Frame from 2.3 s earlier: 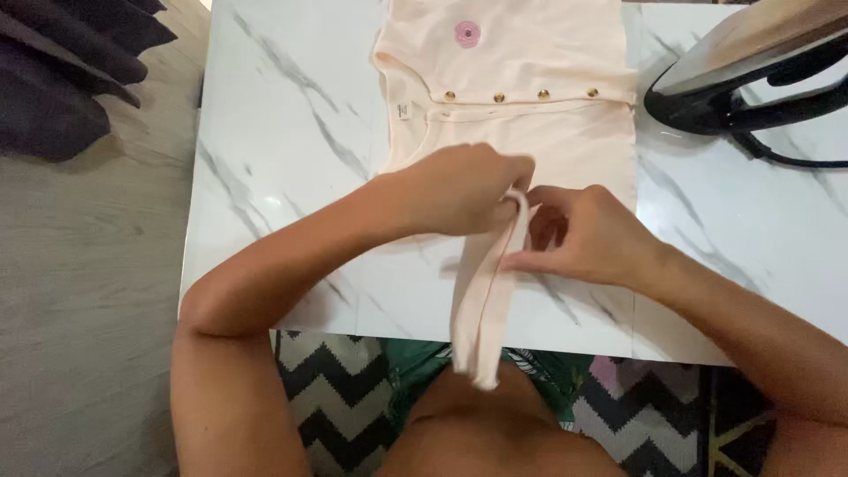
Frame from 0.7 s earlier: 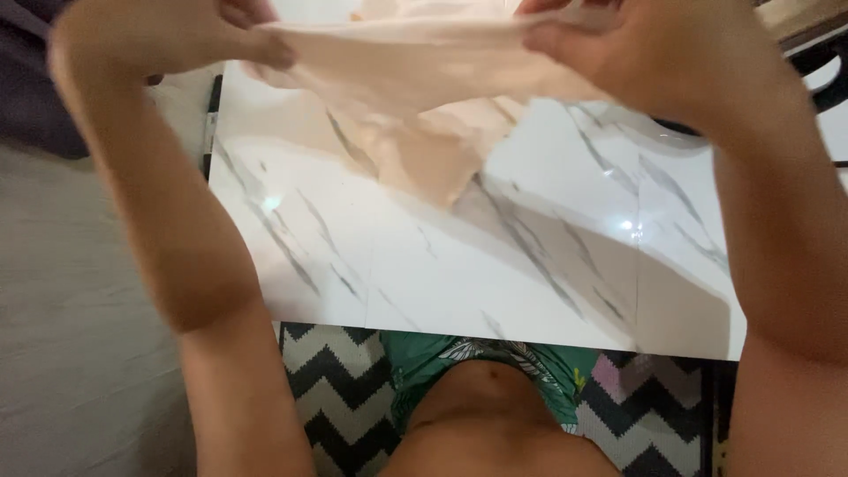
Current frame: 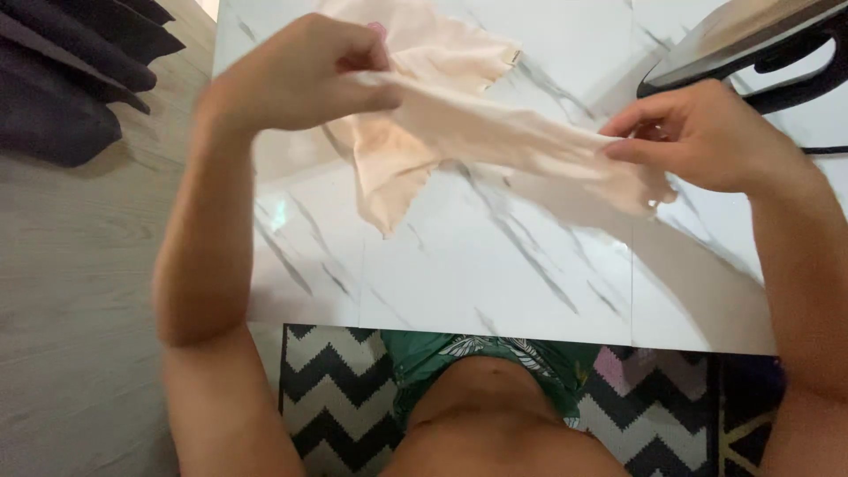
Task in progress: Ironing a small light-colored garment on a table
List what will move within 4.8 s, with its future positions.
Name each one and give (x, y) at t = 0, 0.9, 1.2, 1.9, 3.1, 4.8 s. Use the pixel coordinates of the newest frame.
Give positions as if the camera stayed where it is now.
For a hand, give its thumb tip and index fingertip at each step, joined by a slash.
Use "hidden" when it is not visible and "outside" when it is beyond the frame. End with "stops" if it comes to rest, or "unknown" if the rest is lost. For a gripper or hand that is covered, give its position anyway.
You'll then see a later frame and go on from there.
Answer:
pale peach buttoned cardigan: (431, 113) (437, 111) (437, 112) (447, 134) (473, 139) (484, 127)
left hand: (397, 94)/(367, 99) (404, 44)/(399, 59) (394, 46)/(387, 55) (473, 78)/(468, 71) (514, 78)/(491, 41) (514, 179)/(523, 107)
right hand: (611, 154)/(606, 147) (622, 175)/(600, 160) (650, 140)/(630, 135) (613, 191)/(627, 189) (634, 192)/(692, 202) outside/(845, 82)

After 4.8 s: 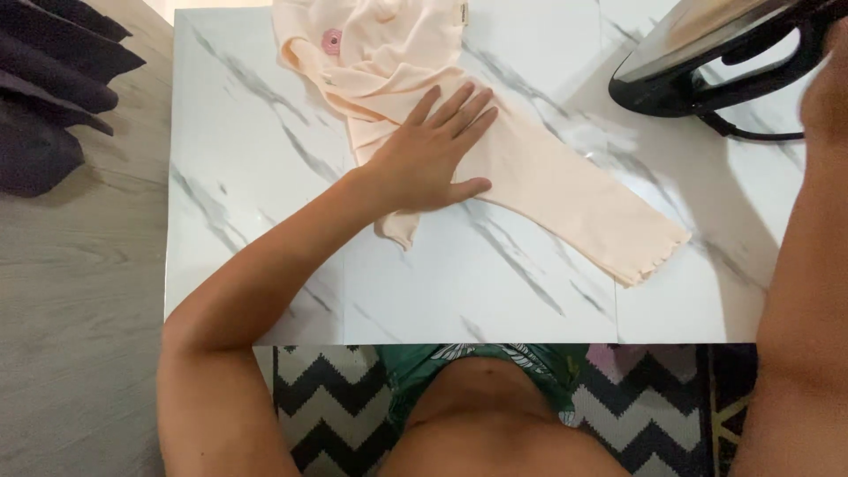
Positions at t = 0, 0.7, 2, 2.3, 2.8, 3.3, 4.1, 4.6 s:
pale peach buttoned cardigan: (457, 133) (464, 137) (457, 150) (460, 148) (440, 153) (436, 146) (468, 138) (465, 140)
black and silver clothes iron: (718, 60) (663, 39) (594, 104) (562, 107) (511, 120) (509, 126) (563, 159) (572, 156)
left hand: (490, 184)/(495, 111) (487, 189)/(481, 75) (480, 191)/(491, 93) (479, 206)/(490, 89) (481, 205)/(484, 85) (468, 143)/(484, 85) (474, 150)/(483, 87) (495, 180)/(500, 100)
right hand: (821, 22)/(810, 68) (739, 4)/(760, 37) (575, 61)/(600, 75) (569, 80)/(596, 94) (517, 106)/(541, 112) (508, 113)/(534, 111) (569, 151)/(585, 162) (565, 146)/(589, 155)

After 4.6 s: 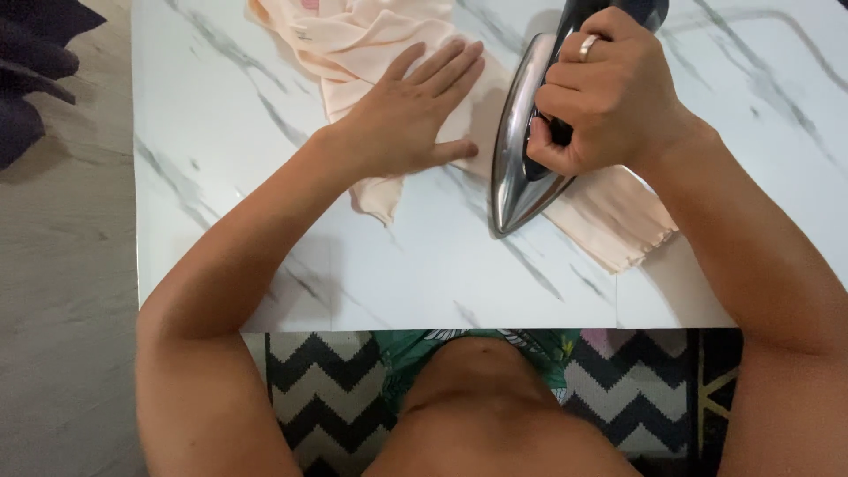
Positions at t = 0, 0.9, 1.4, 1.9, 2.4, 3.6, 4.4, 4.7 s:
pale peach buttoned cardigan: (444, 106) (406, 105) (410, 107) (421, 108) stops
black and silver clothes iron: (554, 117) (536, 132) (525, 116) (583, 161) (527, 122) (544, 141) (570, 170) (567, 162)
left hand: (476, 150)/(482, 62) (426, 143)/(430, 46) (426, 140)/(430, 39) (424, 139)/(428, 38) (426, 138)/(429, 35) (425, 141)/(427, 33) stops
right hand: (549, 110)/(574, 120) (507, 120)/(553, 65) (533, 93)/(538, 56) (596, 148)/(592, 116) (539, 103)/(544, 63) (560, 129)/(553, 92) (593, 166)/(582, 126) (589, 154)/(575, 117)

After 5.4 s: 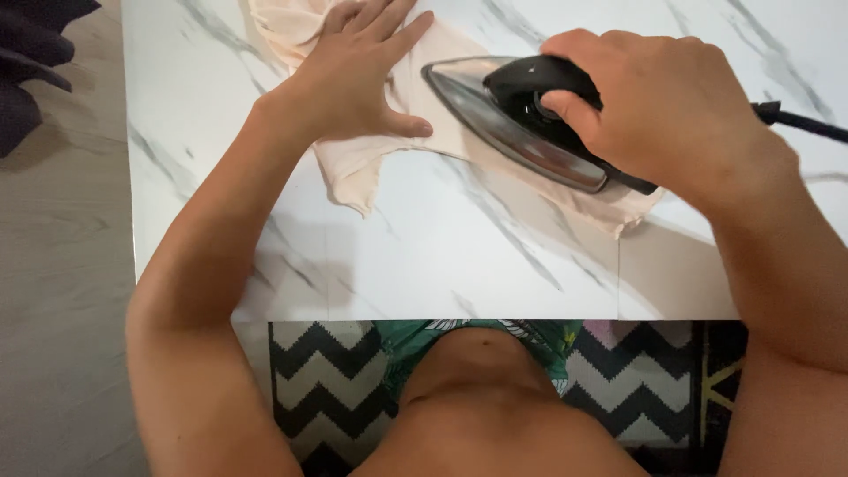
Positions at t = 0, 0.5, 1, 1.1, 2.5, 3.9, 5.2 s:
black and silver clothes iron: (537, 117) (527, 93) (515, 90) (517, 96) (545, 110) (521, 108) (528, 118)
left hand: (426, 135)/(429, 20) (427, 139)/outside (427, 138)/outside (428, 141)/(423, 0) (413, 60)/(431, 18) stops
right hand: (556, 94)/(561, 52) (545, 71)/(556, 29) (528, 59)/(533, 21) (530, 69)/(530, 27) (564, 88)/(566, 41) (537, 80)/(543, 47) (546, 95)/(540, 61)

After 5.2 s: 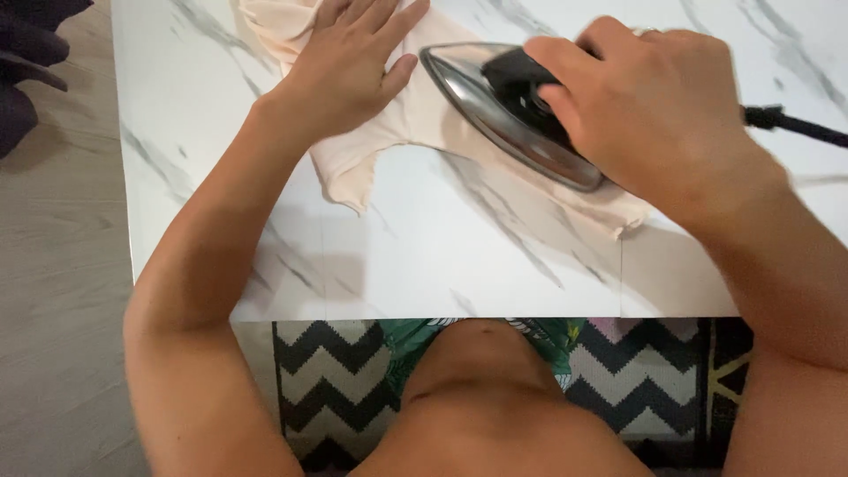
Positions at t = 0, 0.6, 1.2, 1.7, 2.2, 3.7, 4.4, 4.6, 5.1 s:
pale peach buttoned cardigan: (416, 99) (414, 84) (403, 90) (406, 77) (379, 79) (408, 80) (404, 76) stops
black and silver clothes iron: (527, 109) (579, 115) (514, 100) (563, 147) (532, 134) (559, 150) (563, 140) (564, 142) (542, 116)
left hand: (411, 56)/(423, 7) (433, 111)/outside (433, 122)/(423, 10) (432, 125)/(422, 9) (434, 136)/(420, 18) (437, 137)/(422, 22) (436, 130)/(419, 18) stops
right hand: (546, 84)/(540, 49) (574, 100)/(663, 102) (506, 82)/(574, 55) (554, 142)/(618, 128) (515, 126)/(577, 96) (547, 136)/(601, 126) (552, 126)/(600, 111) (551, 126)/(597, 112) (526, 94)/(574, 82)

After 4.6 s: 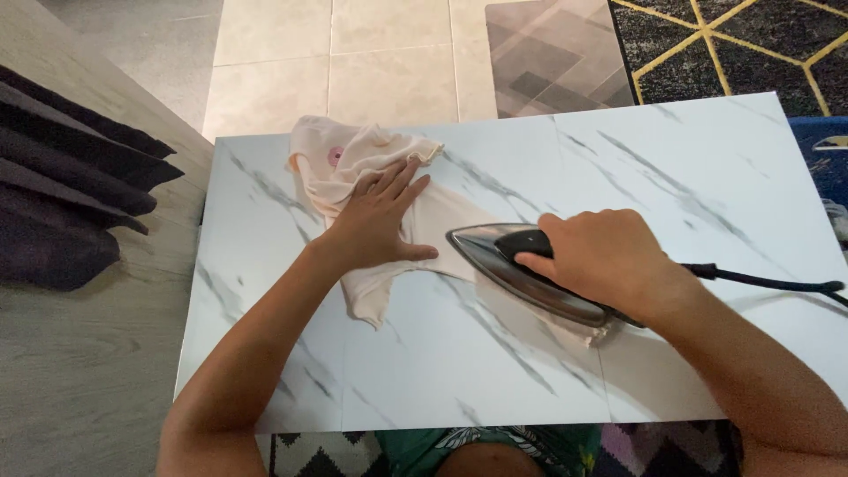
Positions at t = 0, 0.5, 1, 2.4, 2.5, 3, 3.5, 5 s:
black and silver clothes iron: (537, 268) (518, 248) (511, 259) (495, 260) (505, 271) (498, 255) (565, 289) (590, 158)
left hand: (436, 255)/(426, 180) (438, 256)/(428, 181) (438, 255)/(427, 178) (436, 258)/(426, 180) (436, 260)/(425, 182) (437, 261)/(426, 181) (437, 261)/(429, 181) (411, 201)/(420, 171)
right hand: (525, 256)/(559, 246) (504, 234)/(539, 225) (505, 245)/(548, 233) (494, 248)/(513, 225) (502, 256)/(513, 227) (500, 241)/(511, 217) (571, 272)/(575, 254) (639, 223)/(687, 198)

